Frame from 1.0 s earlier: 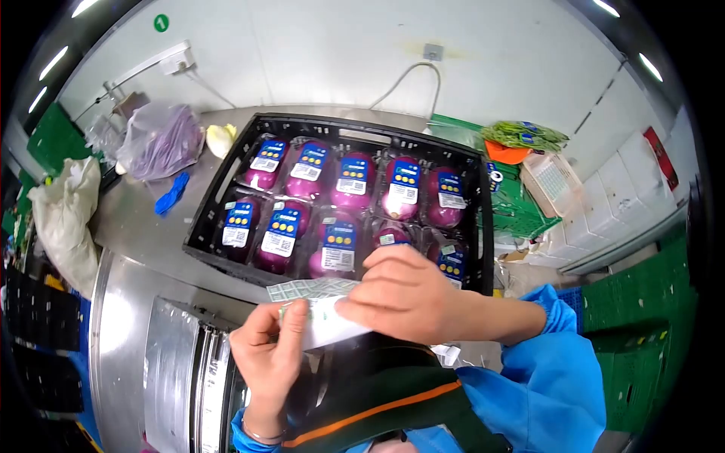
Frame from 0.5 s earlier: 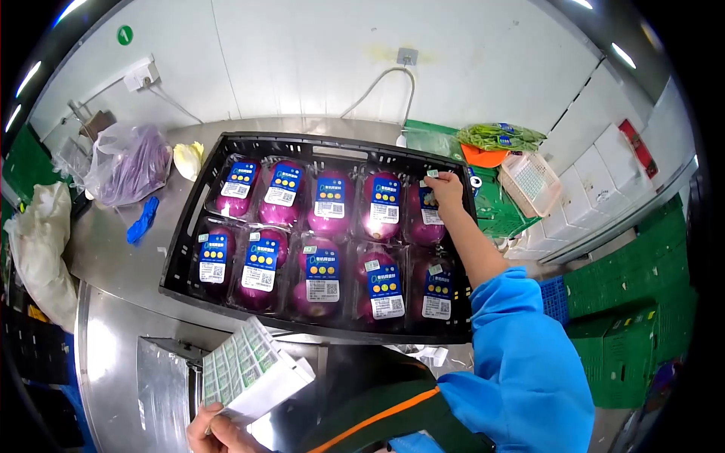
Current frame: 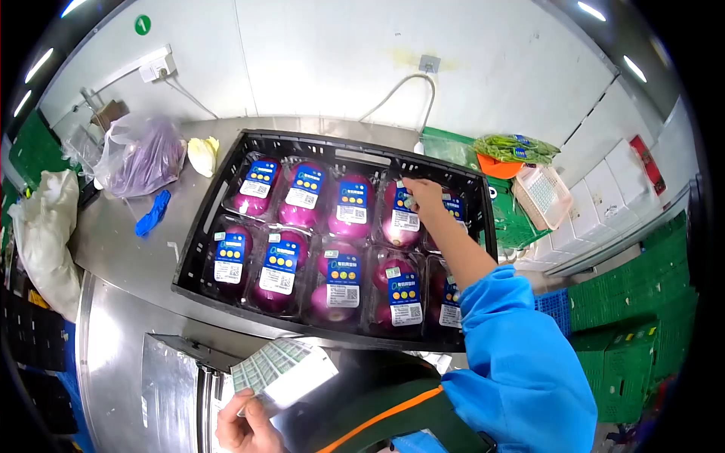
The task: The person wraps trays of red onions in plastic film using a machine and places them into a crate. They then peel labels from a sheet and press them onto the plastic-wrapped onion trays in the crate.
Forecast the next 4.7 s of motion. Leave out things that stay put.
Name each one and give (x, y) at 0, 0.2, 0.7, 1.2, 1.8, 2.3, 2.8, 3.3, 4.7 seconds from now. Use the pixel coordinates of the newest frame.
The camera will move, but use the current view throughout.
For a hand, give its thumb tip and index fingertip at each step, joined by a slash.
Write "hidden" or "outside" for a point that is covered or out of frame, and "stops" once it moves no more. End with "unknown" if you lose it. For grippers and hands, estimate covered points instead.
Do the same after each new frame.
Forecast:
sheet of green and white labels: (283, 374) (273, 382) (254, 358) (265, 390) (234, 353) (150, 362) (156, 367) (134, 365) hidden
small green and white sticker: hidden hidden hidden hidden hidden (307, 164) hidden hidden (327, 154)
small green and white sticker: hidden hidden hidden hidden hidden (312, 150) (253, 154) (261, 161) (261, 161)
left hand: (242, 400)/(240, 393) (244, 403)/(237, 396) (242, 389)/(233, 372) (246, 381)/(243, 371) (215, 360)/(239, 358) (160, 393)/(168, 385) (165, 395)/(161, 387) (136, 383)/(132, 373) (278, 279)/(274, 260)
right hand: (405, 179)/(409, 185) (401, 184)/(417, 178) (349, 176)/(356, 165) (248, 376)/(236, 370) (263, 354)/(247, 352) (303, 158)/(316, 150) (258, 153)/(260, 156) (274, 153)/(281, 147) (423, 197)/(430, 169)

